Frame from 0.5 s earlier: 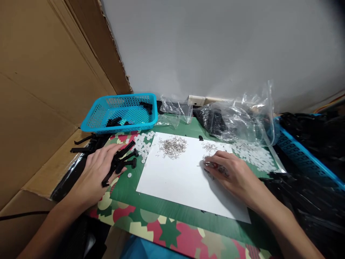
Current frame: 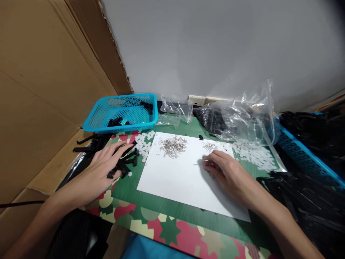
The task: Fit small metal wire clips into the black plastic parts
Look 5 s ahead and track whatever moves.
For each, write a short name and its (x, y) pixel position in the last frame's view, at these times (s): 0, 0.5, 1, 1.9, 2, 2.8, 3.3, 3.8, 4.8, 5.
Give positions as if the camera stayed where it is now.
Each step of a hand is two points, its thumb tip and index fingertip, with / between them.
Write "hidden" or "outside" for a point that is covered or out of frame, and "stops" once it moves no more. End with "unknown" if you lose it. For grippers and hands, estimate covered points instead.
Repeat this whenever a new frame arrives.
long black plastic part: hidden (104, 162) (163, 155) (190, 163) (188, 162) (187, 169) (182, 157) (180, 160) (179, 163) (178, 162)
small metal wire clip: hidden hidden hidden (205, 160) (205, 159) (203, 162) (201, 160) (199, 159) stops
left hand: (119, 167)/(132, 144) (121, 150)/(128, 144) (172, 150)/(177, 155) (205, 162)/(204, 164) (205, 161)/(203, 165) (202, 164)/(200, 167) (200, 158)/(196, 164) (199, 157)/(195, 164) (198, 160)/(193, 166) (197, 160)/(193, 165)
right hand: (208, 163)/(206, 166) (209, 164)/(204, 165) (205, 170)/(203, 172) (210, 161)/(208, 160) (209, 161)/(207, 160) (205, 161)/(204, 164) (203, 159)/(202, 164) (206, 165)/(199, 159) (205, 165)/(199, 166) (205, 165)/(200, 167)

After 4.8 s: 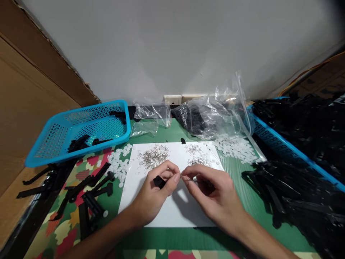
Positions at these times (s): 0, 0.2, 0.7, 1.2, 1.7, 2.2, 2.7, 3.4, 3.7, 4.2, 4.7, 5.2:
long black plastic part: (159, 182) (158, 182) (163, 193) (165, 192) (160, 184) (159, 182) (157, 176) (177, 157) (176, 163) (174, 187) (176, 173) (176, 177)
thin metal pick tool: (193, 181) (193, 180) (192, 180) (192, 179) (190, 185) (194, 180) (200, 174) (203, 165) (205, 161) (198, 176) hidden hidden
small metal wire clip: (181, 176) (180, 175) (184, 175) (184, 177) (178, 172) (185, 172) (183, 175) (188, 167) (193, 162) (184, 177) (184, 180) (175, 190)
left hand: (179, 174)/(177, 180) (178, 174)/(176, 179) (180, 179)/(182, 181) (182, 178)/(182, 184) (177, 171)/(176, 177) (177, 181)/(178, 176) (158, 154)/(159, 167) (166, 159)/(170, 156) (166, 161)/(168, 156) (175, 167)/(177, 169) (177, 170)/(182, 157) (177, 173)/(185, 157)
right hand: (187, 179)/(182, 181) (188, 179)/(183, 182) (191, 177)/(184, 178) (191, 178)/(184, 179) (189, 180)/(179, 169) (189, 176)/(186, 175) (185, 174)/(188, 184) (190, 168)/(192, 171) (195, 163)/(196, 167) (186, 177)/(185, 182) (189, 183)/(186, 184) (183, 194)/(176, 193)

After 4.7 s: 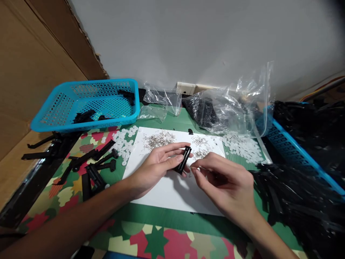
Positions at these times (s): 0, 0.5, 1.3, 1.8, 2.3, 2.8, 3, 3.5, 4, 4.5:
long black plastic part: (183, 160) (184, 163) (181, 162) (184, 165) (196, 156) (183, 155) (182, 157) (170, 133) (174, 141) (167, 136)
small metal wire clip: (191, 167) (181, 175) hidden hidden hidden hidden hidden hidden hidden hidden
left hand: (185, 157)/(191, 146) (186, 159)/(195, 146) (183, 159)/(191, 146) (183, 159)/(194, 147) (181, 166)/(182, 146) (175, 161)/(178, 161) (176, 161)/(178, 162) (164, 141)/(160, 136) (169, 145)/(166, 141) (163, 138)/(160, 135)
right hand: (196, 171)/(193, 171) (188, 180)/(182, 178) (192, 181)/(182, 176) (194, 178)/(182, 176) (204, 166)/(195, 163) (199, 161)/(191, 156) (200, 150)/(192, 149) (186, 152)/(188, 151) (185, 152)/(183, 155) (186, 152)/(183, 153)

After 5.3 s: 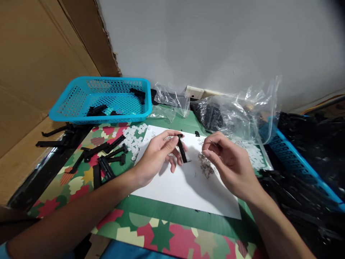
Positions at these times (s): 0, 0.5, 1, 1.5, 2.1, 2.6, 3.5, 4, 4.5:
long black plastic part: (182, 150) (189, 160) (189, 163) (194, 166) (193, 164) (193, 165) (194, 167) stops
thin metal pick tool: hidden hidden (204, 170) (210, 171) (206, 168) (212, 167) (210, 170) (214, 170) (211, 172)
small metal wire clip: (188, 161) (196, 174) (193, 178) (203, 181) (200, 180) (199, 182) (201, 183) stops
left hand: (181, 137)/(183, 137) (188, 144)/(191, 143) (189, 148)/(193, 145) (192, 153)/(193, 149) (191, 152)/(191, 148) (192, 153)/(193, 152) (191, 154)/(193, 152) (193, 155)/(194, 155) (195, 157)/(192, 156)
right hand: (204, 150)/(204, 153) (204, 152)/(199, 152) (207, 156)/(198, 148) (207, 154)/(199, 154) (201, 153)/(196, 156) (202, 154)/(199, 154) (200, 156)/(196, 155) (201, 156)/(200, 158) (204, 157)/(200, 162)

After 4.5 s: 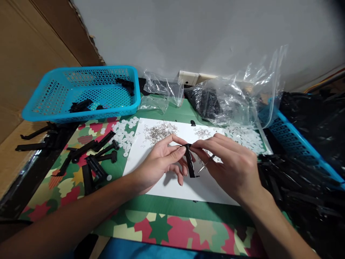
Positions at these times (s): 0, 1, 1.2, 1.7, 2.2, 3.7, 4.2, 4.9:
long black plastic part: (190, 160) (190, 162) (191, 162) (190, 161) (188, 161) (189, 156) (183, 143) (182, 140)
thin metal pick tool: (206, 163) (200, 167) (200, 167) (204, 163) (208, 164) (220, 169) (217, 172) (203, 136)
small metal wire clip: (197, 176) hidden hidden (195, 177) (195, 178) (199, 169) hidden hidden
left hand: (189, 148)/(187, 147) (193, 149)/(187, 149) (192, 150)/(187, 150) (192, 149)/(187, 149) (187, 147)/(188, 147) (185, 143)/(190, 141) (186, 144)/(187, 138) (176, 150)/(179, 149)
right hand: (199, 148)/(195, 153) (202, 150)/(196, 157) (201, 151)/(197, 157) (202, 149)/(196, 152) (197, 147)/(194, 151) (194, 151)/(185, 142) (196, 153)/(194, 148) (203, 139)/(193, 139)

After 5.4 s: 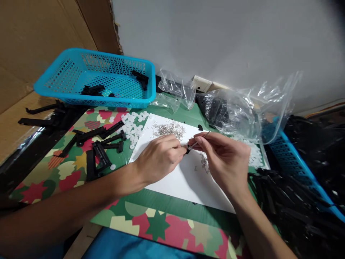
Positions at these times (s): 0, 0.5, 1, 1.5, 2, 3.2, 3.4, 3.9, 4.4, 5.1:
long black plastic part: (188, 149) (189, 149) (188, 151) (188, 152) (193, 138) (175, 117) (177, 119) (175, 118) (176, 119) (190, 148)
thin metal pick tool: (197, 142) (201, 140) (202, 142) (206, 143) hidden (192, 134) (192, 135) (200, 132) (192, 129) (213, 144)
left hand: (182, 152)/(182, 158) (185, 151)/(185, 155) (183, 152)/(183, 157) (182, 153)/(184, 156) (185, 143)/(190, 136) (174, 122)/(171, 118) (176, 124)/(173, 120) (175, 122)/(171, 118) (176, 124)/(173, 120) (190, 155)/(193, 150)
right hand: (198, 139)/(195, 141) (201, 138)/(197, 141) (200, 143)/(195, 147) (200, 146)/(196, 151) (202, 165)/(204, 166) (183, 139)/(185, 144) (186, 140)/(187, 143) (190, 132)/(187, 136) (188, 132)/(187, 136) (204, 142)/(202, 146)

